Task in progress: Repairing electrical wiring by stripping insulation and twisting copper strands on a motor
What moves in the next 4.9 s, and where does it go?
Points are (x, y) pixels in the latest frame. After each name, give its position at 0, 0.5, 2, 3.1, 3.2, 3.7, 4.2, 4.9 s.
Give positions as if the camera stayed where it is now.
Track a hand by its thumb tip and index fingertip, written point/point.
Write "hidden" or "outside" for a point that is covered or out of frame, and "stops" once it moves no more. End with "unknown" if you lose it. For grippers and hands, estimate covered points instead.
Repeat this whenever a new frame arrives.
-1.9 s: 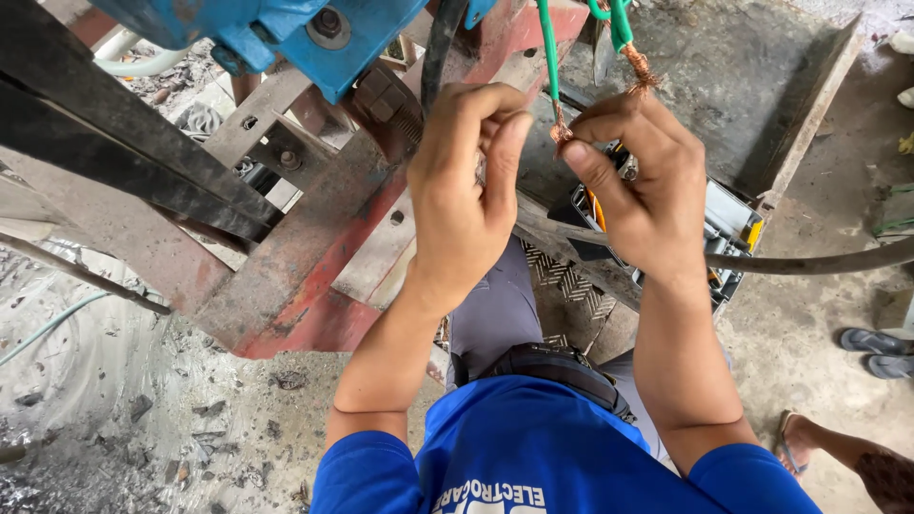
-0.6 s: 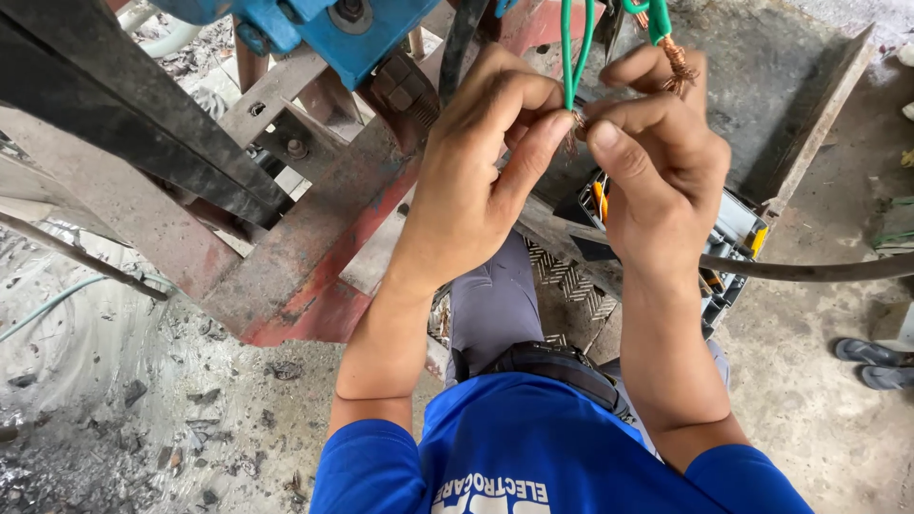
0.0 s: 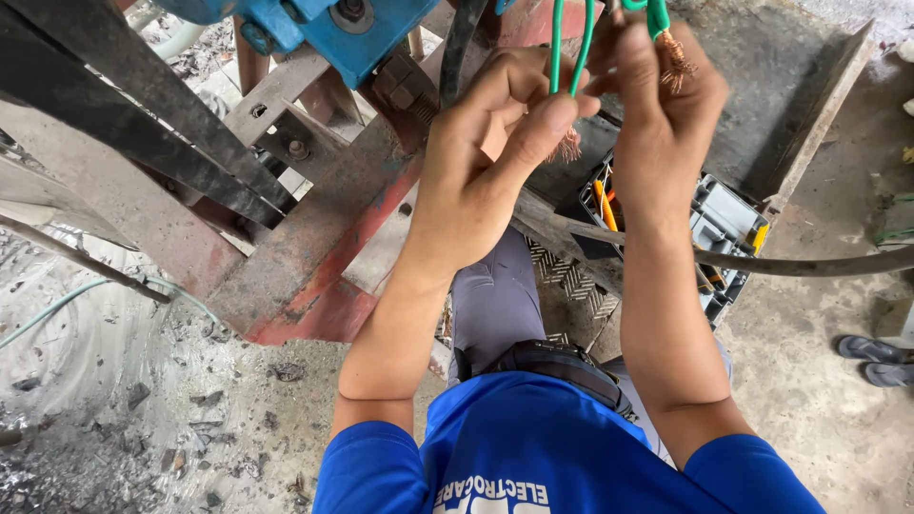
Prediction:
bunch of green and beige wires with stripped copper ends: (566, 74) (565, 68) (577, 55) (573, 62) (577, 60) (578, 63) (606, 56) (583, 61)
left hand: (563, 116)/(580, 100) (568, 67)/(569, 44) (583, 79)/(562, 85) (511, 77)/(511, 79) (502, 84)/(499, 84) (526, 113)/(506, 125) (458, 101)/(458, 96) (509, 111)/(530, 80)
right hand: (626, 41)/(601, 50) (574, 87)/(568, 74) (566, 127)/(562, 132) (568, 111)/(562, 122) (573, 111)/(568, 123) (579, 102)/(573, 118) (609, 94)/(598, 108) (586, 101)/(578, 115)

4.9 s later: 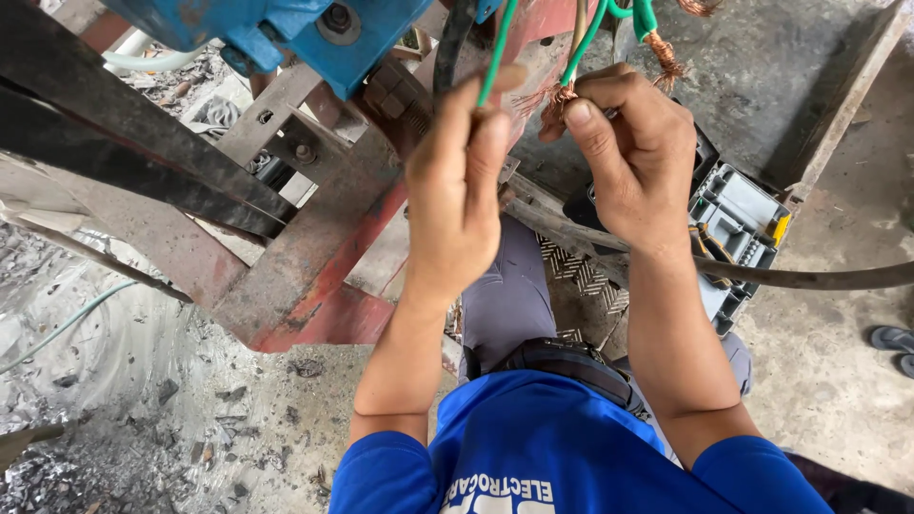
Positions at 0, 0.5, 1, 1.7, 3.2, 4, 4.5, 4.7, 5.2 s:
bunch of green and beige wires with stripped copper ends: (570, 63) (560, 63) (559, 57) (535, 40) (545, 46) (552, 42) (556, 42) (551, 44) (553, 34)
left hand: (494, 119)/(516, 85) (543, 107)/(520, 82) (542, 92)/(546, 73) (525, 68)/(507, 88) (531, 92)/(526, 73) (529, 81)/(527, 63) (534, 86)/(532, 61) (521, 95)/(517, 70) (527, 69)/(531, 64)
right hand: (575, 104)/(570, 117) (567, 103)/(560, 112) (556, 104)/(547, 93) (527, 99)/(536, 92) (547, 93)/(535, 45) (531, 108)/(536, 74) (546, 91)/(547, 95) (553, 78)/(546, 101) (538, 73)/(538, 71)

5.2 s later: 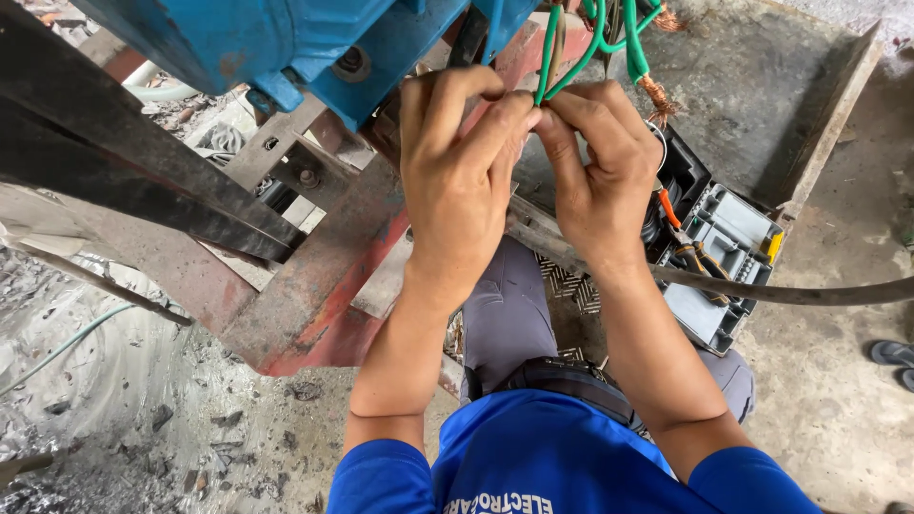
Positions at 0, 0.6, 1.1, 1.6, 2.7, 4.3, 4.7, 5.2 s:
bunch of green and beige wires with stripped copper ends: (553, 77) (559, 73) (559, 53) (562, 53) (568, 48) (586, 110) (571, 63) (570, 81)
pliers with black and yellow handles: (695, 257) (695, 257) (695, 257) (695, 257) (695, 257) (702, 256) (710, 300) (613, 292)
left hand: (530, 109)/(533, 104) (553, 98)/(544, 115) (579, 71)/(606, 60) (566, 76)/(582, 100) (573, 77)/(598, 93) (579, 84)/(587, 84) (578, 75)/(592, 94) (588, 69)/(592, 97)
right hand: (538, 111)/(538, 108) (539, 119)/(533, 111) (563, 113)/(552, 95) (563, 138)/(569, 130) (578, 112)/(577, 117) (715, 279)/(720, 275) (718, 320)/(723, 345) (590, 350)/(588, 326)

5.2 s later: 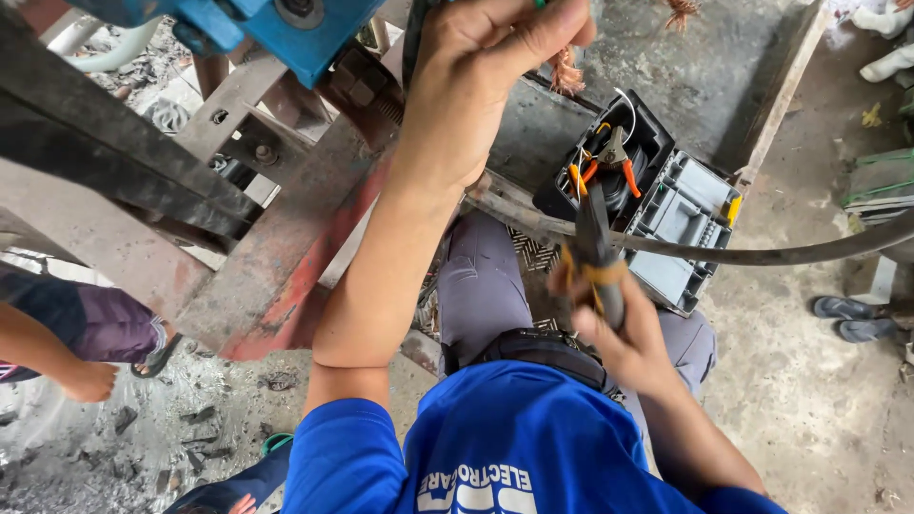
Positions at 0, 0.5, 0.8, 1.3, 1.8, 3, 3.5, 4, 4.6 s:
bunch of green and beige wires with stripped copper ends: (558, 26) (561, 10) (560, 4) (546, 9) (534, 7) (569, 9) (569, 14) (543, 18) (567, 22)
pliers with black and yellow handles: (596, 260) (570, 168) (574, 159) (568, 163) (540, 195) (595, 139) (592, 145) (557, 184) (654, 164)
left hand: (580, 9)/(582, 44) (577, 4)/(603, 29) (574, 8)/(593, 33) (553, 7)/(564, 55) (535, 16)/(548, 58) outside/(596, 36) outside/(594, 33) (549, 10)/(550, 59) outside/(602, 41)
right hand: (577, 318)/(573, 294) (541, 222)/(569, 149) (542, 211)/(562, 156) (541, 217)/(559, 218) (582, 235)/(574, 266) (551, 178)/(590, 129) (554, 175)/(585, 161) (590, 244)/(571, 257) (595, 196)/(631, 177)

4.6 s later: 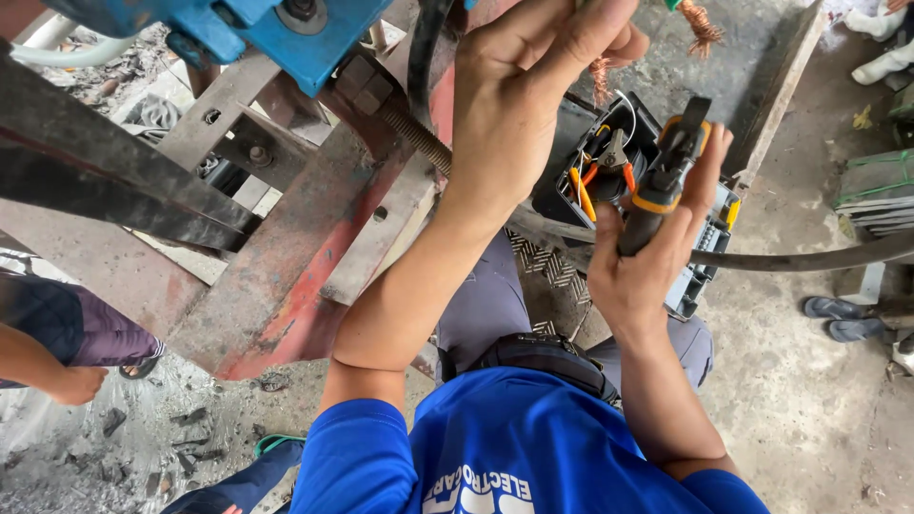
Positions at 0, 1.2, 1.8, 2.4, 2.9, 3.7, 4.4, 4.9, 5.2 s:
bunch of green and beige wires with stripped copper ends: (596, 31) (569, 18) (557, 25) (571, 30) (565, 29) (561, 34) (559, 32) outside (563, 4)
pliers with black and yellow handles: (668, 174) (576, 165) (557, 193) (615, 156) (601, 152) (586, 160) (576, 200) (611, 147) (605, 177)
left hand: (616, 8)/(629, 52) outside/(569, 64) (543, 5)/(550, 67) outside/(600, 41) (588, 1)/(604, 38) (580, 1)/(587, 41) (574, 3)/(577, 65) outside/(557, 50) (575, 13)/(569, 58)
right hand: (608, 206)/(644, 187) (556, 241)/(558, 175) (574, 279)/(584, 259) (592, 203)/(627, 161) (576, 192)/(608, 155) (557, 207)/(571, 176) (621, 257)/(599, 245) (607, 199)/(633, 174) (606, 264)/(585, 210)

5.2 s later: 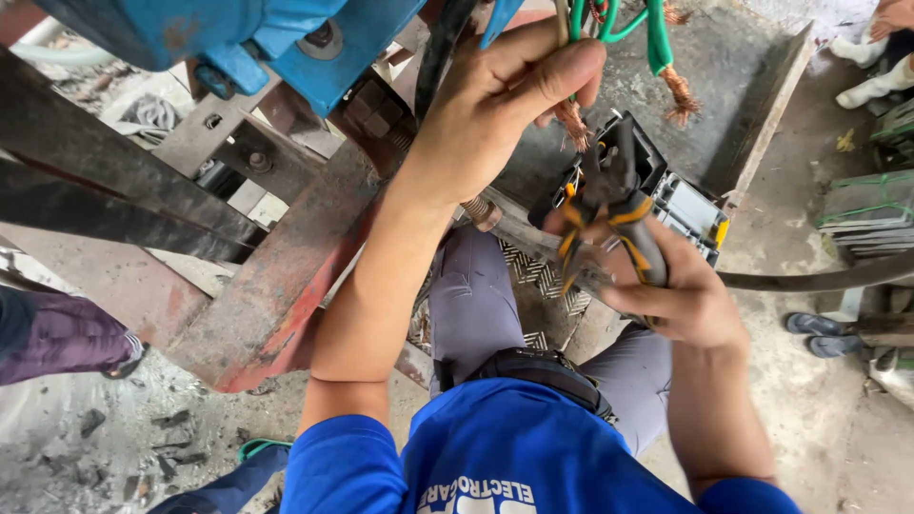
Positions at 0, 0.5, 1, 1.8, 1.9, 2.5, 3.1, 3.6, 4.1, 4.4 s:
bunch of green and beige wires with stripped copper ends: (578, 51) (570, 62) (575, 39) (582, 48) (584, 45) (584, 57) (566, 128) (567, 84) stops
pliers with black and yellow handles: (608, 208) (557, 229) (591, 204) (581, 241) (585, 245) (585, 240) (734, 352) (648, 232) hidden hidden
left hand: (590, 62)/(581, 100) (582, 65)/(590, 124) (593, 60)/(591, 100) (592, 68)/(615, 95) (591, 73)/(616, 90) (595, 83)/(616, 69) (553, 109)/(539, 129) (526, 129)/(528, 76) (542, 139)/(531, 158) (527, 147)/(515, 161)
right hand: (607, 293)/(588, 239) (606, 309)/(552, 270) (577, 246)/(598, 219) (624, 333)/(585, 287) (627, 331)/(589, 288) (620, 334)/(610, 291) (731, 402)/(723, 397) (637, 249)/(660, 244) (674, 200)/(626, 205) (599, 145)/(550, 133)

